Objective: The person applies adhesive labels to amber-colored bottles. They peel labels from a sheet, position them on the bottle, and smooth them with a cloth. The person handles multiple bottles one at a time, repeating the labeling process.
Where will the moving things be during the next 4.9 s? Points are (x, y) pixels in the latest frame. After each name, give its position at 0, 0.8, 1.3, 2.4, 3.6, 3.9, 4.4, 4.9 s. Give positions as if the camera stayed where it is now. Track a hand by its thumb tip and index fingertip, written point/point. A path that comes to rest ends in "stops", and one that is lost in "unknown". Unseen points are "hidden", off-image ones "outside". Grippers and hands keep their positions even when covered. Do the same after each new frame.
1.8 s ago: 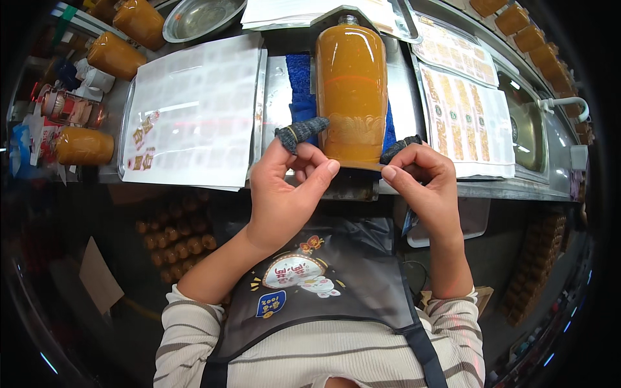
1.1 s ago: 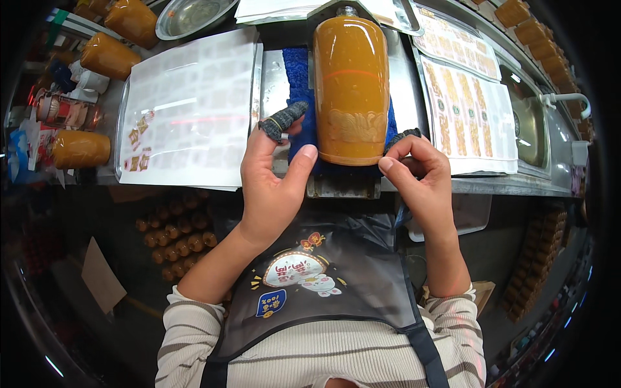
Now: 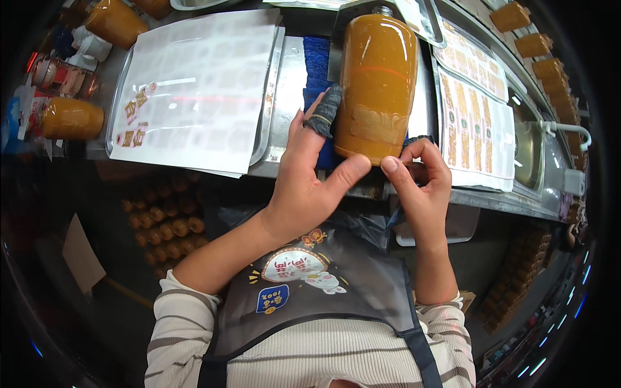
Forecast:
thin gold label strip: (373, 158) (375, 159) (377, 159) (374, 166) (377, 164) (386, 163) (373, 164) (384, 164)
left hand: (368, 172)/(347, 111) (348, 196)/(332, 173) (342, 194)/(326, 173) (326, 179)/(328, 145) (326, 178)/(329, 159) (344, 176)/(362, 163) (337, 170)/(342, 136) (342, 172)/(359, 159)
right hand: (382, 161)/(400, 168) (388, 159)/(405, 167) (400, 167)/(406, 174) (402, 174)/(406, 179) (404, 170)/(406, 175) (404, 166)/(405, 168) (397, 170)/(402, 173) (404, 168)/(406, 172)

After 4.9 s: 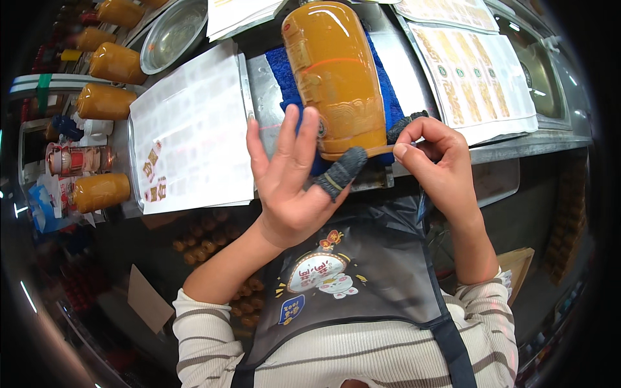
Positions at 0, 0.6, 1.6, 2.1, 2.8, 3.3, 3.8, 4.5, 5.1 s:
thin gold label strip: (374, 151) (361, 158) (365, 153) (366, 154) (358, 156) (367, 156) (377, 153) (368, 155) (362, 154)
dark blue scraper: hidden (416, 214) (415, 209) (423, 209) (413, 212) (419, 206) (418, 201) (402, 205) (387, 209)
left hand: (338, 172)/(344, 156) (330, 183)/(311, 150) (335, 156)/(342, 122) (332, 183)/(324, 168) (342, 168)/(319, 132) (339, 180)/(335, 166) (358, 155)/(356, 123) (334, 182)/(327, 159) (335, 179)/(334, 163)
right hand: (396, 148)/(401, 151) (391, 157)/(397, 158) (387, 152)/(393, 152) (393, 150)/(402, 153) (388, 155)/(394, 156) (394, 148)/(397, 152) (395, 145)/(396, 142) (354, 157)/(393, 120) (377, 151)/(385, 124)

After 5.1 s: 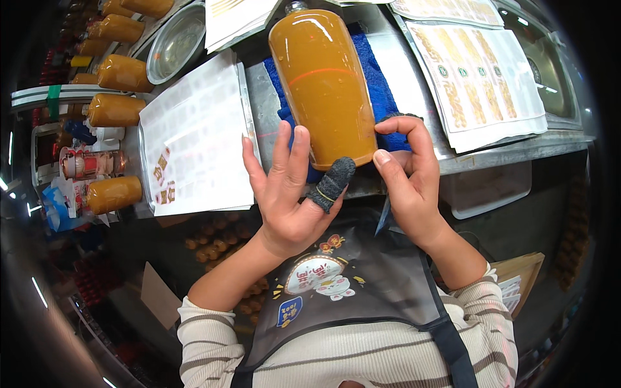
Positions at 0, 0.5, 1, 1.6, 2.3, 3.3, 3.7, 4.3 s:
amber bottle with gold lettering: (324, 87) (317, 90) (311, 89) (319, 89) (332, 85) (324, 97) (326, 96) (332, 96)
thin gold label strip: (359, 160) (351, 160) (335, 165) hidden hidden hidden hidden hidden
square gold character label: hidden hidden hidden hidden (506, 10) (488, 19) (490, 19) (520, 43)
dark blue scraper: (383, 215) (379, 214) (376, 214) hidden hidden (511, 39) (513, 48) (534, 64)
left hand: (333, 184)/(331, 169) (326, 186)/(322, 174) (327, 178)/(331, 168) (323, 168)/(306, 121) (335, 161)/(309, 106) (334, 174)/(298, 118) (333, 174)/(301, 117) (339, 174)/(307, 115)
right hand: (373, 157)/(382, 129) (366, 156)/(374, 129) (370, 155)/(369, 131) (364, 201)/(357, 185) (352, 211)/(334, 198) (498, 12)/(500, 17) (504, 22)/(497, 11) (523, 39)/(522, 30)

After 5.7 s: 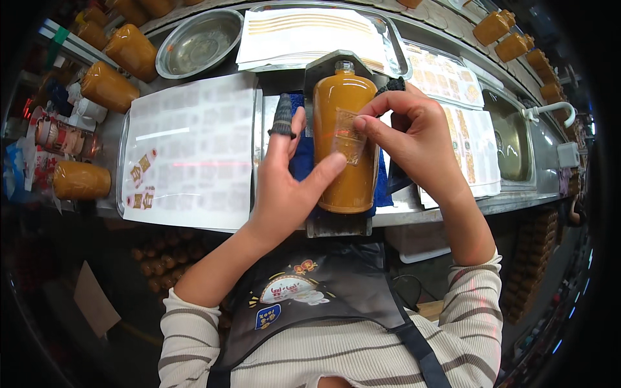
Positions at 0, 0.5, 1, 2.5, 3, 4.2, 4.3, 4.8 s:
dark blue scraper: (398, 177) (391, 172) (385, 209) (388, 205) (388, 205) (364, 113) (364, 77) (368, 199)
left hand: (344, 169)/(306, 114) (347, 150)/(324, 121) (342, 145)/(321, 118) (331, 142)/(318, 114) (338, 141)/(323, 124) (317, 153)/(316, 118) (318, 152)/(317, 117) (324, 146)/(319, 133)
right hand: (361, 126)/(368, 120) (371, 114)/(374, 108) (367, 156)/(382, 131) (375, 146)/(384, 128) (367, 144)/(384, 129) (379, 185)/(360, 178) (379, 170)/(360, 161) (380, 168)/(364, 164)

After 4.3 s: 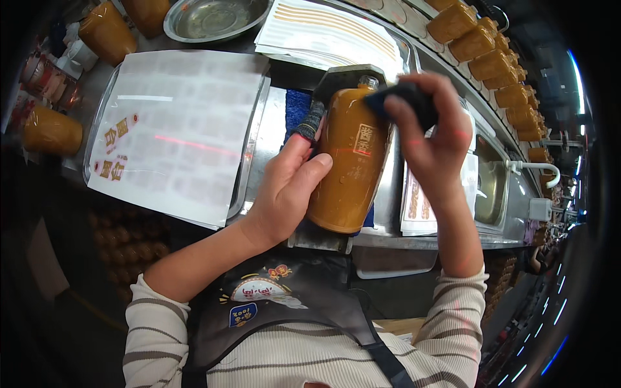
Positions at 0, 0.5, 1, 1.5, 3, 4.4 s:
amber bottle with gold lettering: (351, 158) (360, 156) (353, 156) (351, 158) (165, 326) (153, 269)
dark blue scraper: (398, 102) (368, 219) (392, 218) (417, 107) hidden (254, 251)
left hand: (325, 160)/(328, 124) (335, 156)/(329, 141) (334, 219)/(322, 202) (315, 117)/(301, 135) (166, 323)/(165, 329) (133, 272)/(138, 271)
right hand: (383, 193)/(373, 181) (383, 191)/(374, 184) (380, 219)/(395, 204) (392, 121)/(405, 114) (212, 249)/(182, 215) (250, 264)/(238, 232)

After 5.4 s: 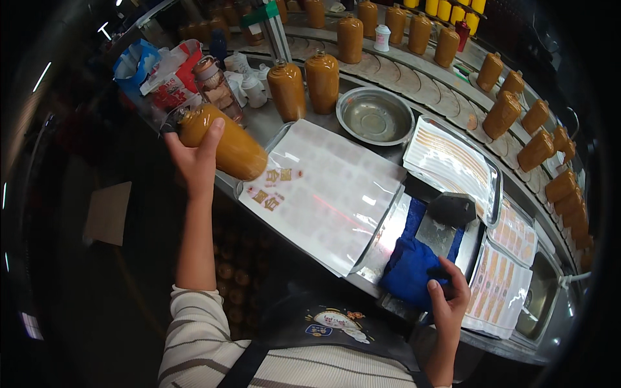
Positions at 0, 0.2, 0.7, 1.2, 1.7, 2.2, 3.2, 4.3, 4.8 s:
dark blue scraper: hidden hidden hidden hidden (463, 301) (458, 303) (476, 293) (469, 310) (488, 280)
plain amber bottle: (223, 143) (335, 214) (437, 263) (434, 253) (439, 250) stops
plain amber bottle: (350, 41) (350, 41) (350, 41) (350, 41) (418, 72) (436, 86) (222, 132) (226, 126) (226, 126)
plain amber bottle: hidden hidden (382, 35) (382, 35) (382, 35) (382, 35) (382, 35) (396, 72) (186, 138)
left hand: (221, 121)/(197, 118) (337, 170)/(322, 151) (462, 253)/(444, 228) (455, 247)/(434, 213) (457, 51)/(427, 39) (451, 55)/(444, 56) (225, 87)/(208, 90) (378, 40)/(379, 45) (177, 113)/(177, 113)
right hand: (429, 285)/(440, 259) (387, 291)/(411, 244) (413, 310)/(458, 277) (424, 307)/(451, 267) (468, 289)/(481, 268) (468, 286)/(477, 268) (485, 261)/(493, 241) (480, 281)/(486, 268) (491, 241)/(493, 224)

